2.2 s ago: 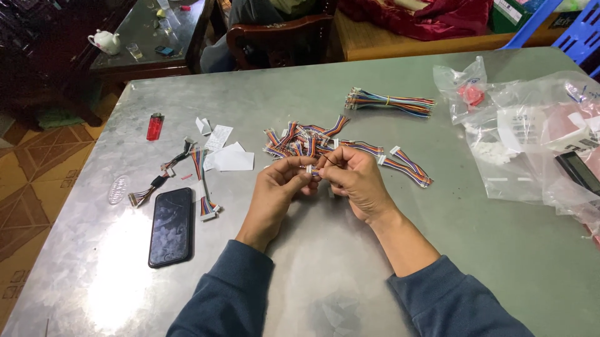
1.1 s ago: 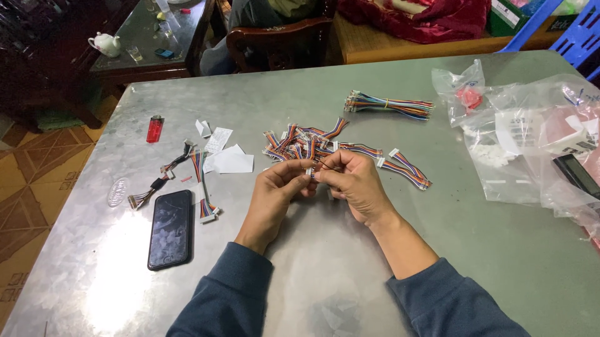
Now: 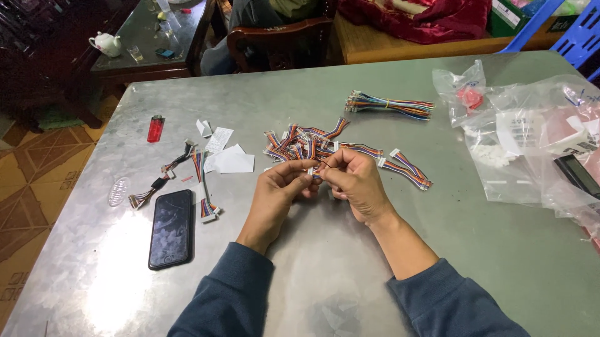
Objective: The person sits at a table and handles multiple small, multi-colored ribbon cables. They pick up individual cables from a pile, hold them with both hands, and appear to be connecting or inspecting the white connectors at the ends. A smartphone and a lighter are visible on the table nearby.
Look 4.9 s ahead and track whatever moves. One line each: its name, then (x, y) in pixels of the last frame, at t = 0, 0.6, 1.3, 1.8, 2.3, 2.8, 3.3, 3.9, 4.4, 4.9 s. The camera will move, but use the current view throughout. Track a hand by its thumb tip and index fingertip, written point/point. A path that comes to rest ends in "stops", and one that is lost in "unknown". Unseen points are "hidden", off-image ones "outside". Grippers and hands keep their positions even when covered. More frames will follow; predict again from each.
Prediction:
multicolored ribbon cable with white connectors: (319, 172) (318, 173) (317, 176) (317, 176) (318, 174) (393, 157) (411, 171) (406, 167) stops
multicolored ribbon cable with white connectors: hidden hidden hidden hidden hidden (330, 175) (330, 175) (321, 170) (313, 166) (315, 167)
left hand: (311, 176)/(314, 163) (310, 176)/(314, 162) (312, 177)/(316, 163) (311, 177)/(316, 162) (312, 177)/(318, 163) (302, 171)/(306, 163) (296, 172)/(301, 165) (320, 177)/(318, 171) (310, 177)/(315, 178) (311, 183)/(313, 194)
right hand: (321, 174)/(326, 173) (319, 175)/(323, 175) (320, 175)/(325, 176) (318, 177)/(323, 177) (313, 177)/(322, 175) (383, 155)/(393, 149) (362, 168)/(361, 162) (321, 164)/(318, 157) (307, 172)/(314, 163) (310, 173)/(313, 169)

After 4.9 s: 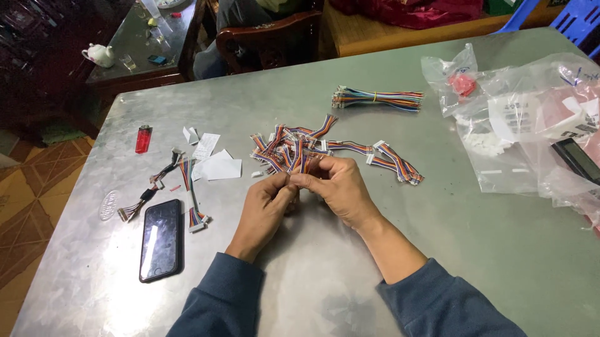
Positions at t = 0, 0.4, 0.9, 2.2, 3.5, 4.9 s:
multicolored ribbon cable with white connectors: (298, 169) (300, 173) (305, 174) (312, 160) (310, 168) (307, 172)
left hand: (296, 186)/(299, 197) (301, 185)/(304, 198) (307, 186)/(310, 194) (290, 177)/(299, 168) (287, 174)/(291, 165) (285, 174)/(291, 161)
right hand: (292, 176)/(296, 172) (296, 166)/(301, 166) (341, 132)/(322, 152) (314, 169)/(313, 163) (294, 179)/(299, 173) (295, 180)/(298, 175)

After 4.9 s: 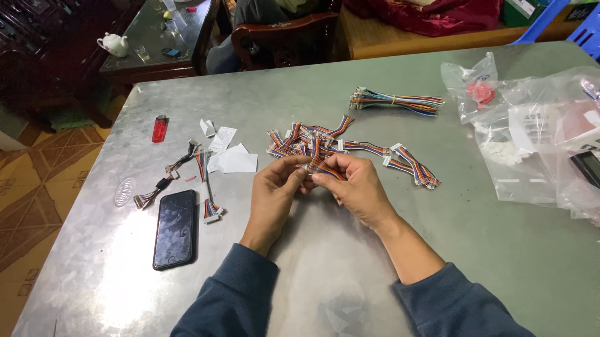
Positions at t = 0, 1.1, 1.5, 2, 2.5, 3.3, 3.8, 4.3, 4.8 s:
left hand: (303, 170)/(309, 157) (311, 169)/(313, 165) (311, 176)/(313, 159) (310, 176)/(313, 159) (311, 177)/(314, 160) (315, 173)/(318, 166) (312, 178)/(315, 162) stops

